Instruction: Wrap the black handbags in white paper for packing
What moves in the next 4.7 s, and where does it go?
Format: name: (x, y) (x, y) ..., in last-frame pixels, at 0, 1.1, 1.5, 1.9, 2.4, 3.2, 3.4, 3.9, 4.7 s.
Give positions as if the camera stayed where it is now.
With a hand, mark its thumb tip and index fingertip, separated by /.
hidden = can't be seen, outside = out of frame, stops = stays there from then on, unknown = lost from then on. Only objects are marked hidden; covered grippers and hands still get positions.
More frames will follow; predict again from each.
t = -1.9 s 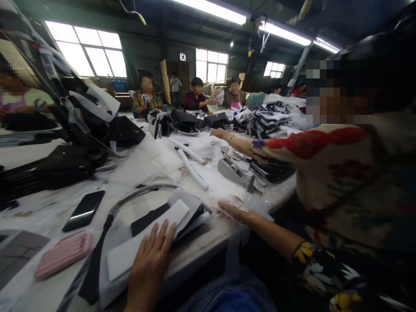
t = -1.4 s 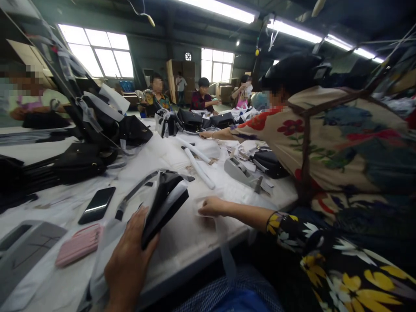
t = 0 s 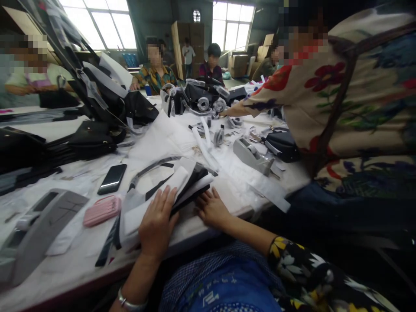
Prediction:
black handbag with white padding: (168, 198) (179, 206) stops
white paper strip: hidden (189, 165) (195, 178) (198, 186) (200, 190) (206, 191) (201, 189) (204, 190) (205, 193)
left hand: (175, 209)/(176, 189) (192, 220)/(201, 205) (191, 220)/(200, 203) (191, 219)/(200, 203) (192, 219)/(199, 203) (204, 220)/(210, 206) stops
right hand: (195, 212)/(192, 199) (179, 170)/(182, 170) (192, 177)/(190, 177) (211, 198)/(201, 200) (217, 209)/(205, 208) (210, 200)/(209, 204) (192, 187)/(187, 183) (193, 186)/(198, 188) (228, 228)/(216, 228)

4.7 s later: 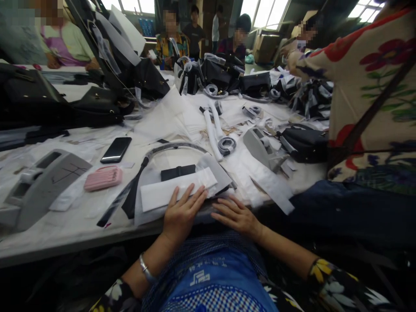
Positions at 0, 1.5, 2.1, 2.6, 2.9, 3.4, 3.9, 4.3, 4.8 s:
white paper strip: (207, 179) (211, 184) (209, 179) (209, 173) (207, 171) (209, 174) (207, 171) (200, 159) (200, 158)
right hand: (225, 217)/(212, 215) (227, 218)/(215, 214) (208, 186)/(201, 180) (213, 172)/(200, 175) (212, 177)/(198, 181) (205, 182)/(192, 166) (200, 167)/(197, 166) (195, 154)/(191, 154) (196, 161)/(196, 159)

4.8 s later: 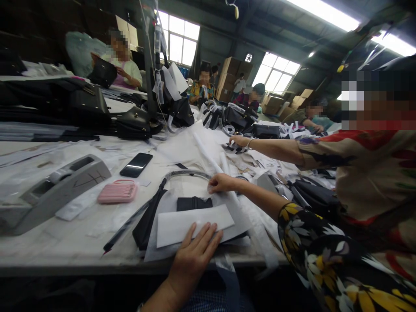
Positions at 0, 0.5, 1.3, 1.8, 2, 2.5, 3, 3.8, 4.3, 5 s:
white paper strip: (212, 191) (214, 181) (223, 210) (227, 218) (226, 221) (223, 220) (225, 218) (226, 222) (223, 227) (220, 217)
right hand: (210, 194)/(210, 191) (209, 177)/(206, 177) (227, 231)/(221, 232) (230, 251)/(220, 244) (231, 249)/(224, 246) (209, 214)/(209, 207) (236, 241)/(227, 232) (238, 304)/(228, 299) (225, 226)/(220, 227) (215, 219)/(218, 210)

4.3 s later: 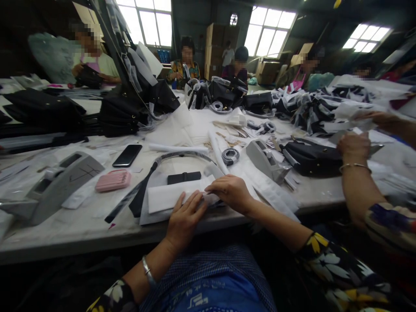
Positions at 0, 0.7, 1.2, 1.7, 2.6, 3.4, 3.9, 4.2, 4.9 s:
piece of clear tape: hidden hidden hidden hidden (296, 177) (292, 179) (288, 181) (275, 185) (232, 198)
left hand: (201, 210)/(208, 203) (199, 209)/(209, 197) (193, 211)/(210, 198) stops
right hand: (210, 191)/(205, 192) (205, 188)/(207, 181) (217, 176)/(217, 174) (267, 153)/(272, 158) (299, 171)/(300, 179) (295, 180)/(296, 186) (292, 179)/(292, 183) (297, 187)/(295, 188) (239, 207)/(235, 204)

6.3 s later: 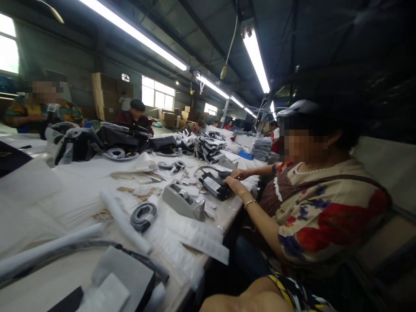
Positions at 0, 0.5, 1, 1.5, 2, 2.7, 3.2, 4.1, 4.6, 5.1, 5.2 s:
black handbag with white padding: (91, 293) (91, 293) (91, 293) (91, 293) (91, 293) (91, 293) (91, 293) (91, 293) (91, 293) outside outside
white paper strip: (109, 295) (109, 295) (109, 295) (109, 295) (109, 295) (109, 295) (109, 295) (109, 295) (109, 295) (102, 311) (104, 308)

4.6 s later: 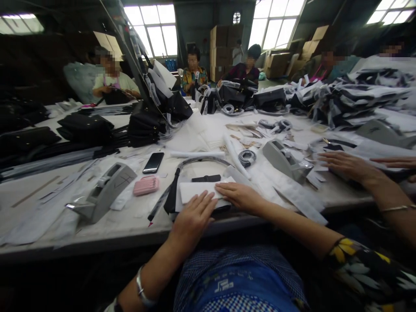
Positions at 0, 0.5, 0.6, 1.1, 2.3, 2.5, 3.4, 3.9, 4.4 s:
black handbag with white padding: (203, 194) (207, 193) (208, 192) (194, 185) (199, 179) (197, 175) (194, 169) (212, 164) (221, 193)
white paper strip: (226, 187) (229, 188) (229, 187) (210, 165) (211, 159) (210, 158) (203, 152) (227, 149) (245, 178)
white paper strip: hidden hidden hidden hidden (235, 229) (216, 210) (230, 220) (220, 232) (217, 186)
piece of clear tape: (231, 196) (230, 196) (230, 195) (213, 176) (215, 170) (213, 167) (206, 161) (233, 158) hidden
left hand: (210, 214)/(217, 199) (187, 216)/(198, 201) (192, 218)/(198, 201) (184, 208)/(183, 194) (184, 199)/(182, 184) (182, 199)/(180, 183) (180, 195)/(174, 181) (193, 193)/(197, 179) (209, 217)/(220, 207)
right hand: (224, 198)/(214, 189) (221, 218)/(221, 222) (220, 218)/(221, 219) (209, 220)/(207, 212) (239, 216)/(233, 215) (222, 205)/(220, 190) (214, 202)/(215, 185) (202, 218)/(200, 201) (211, 181)/(209, 183)

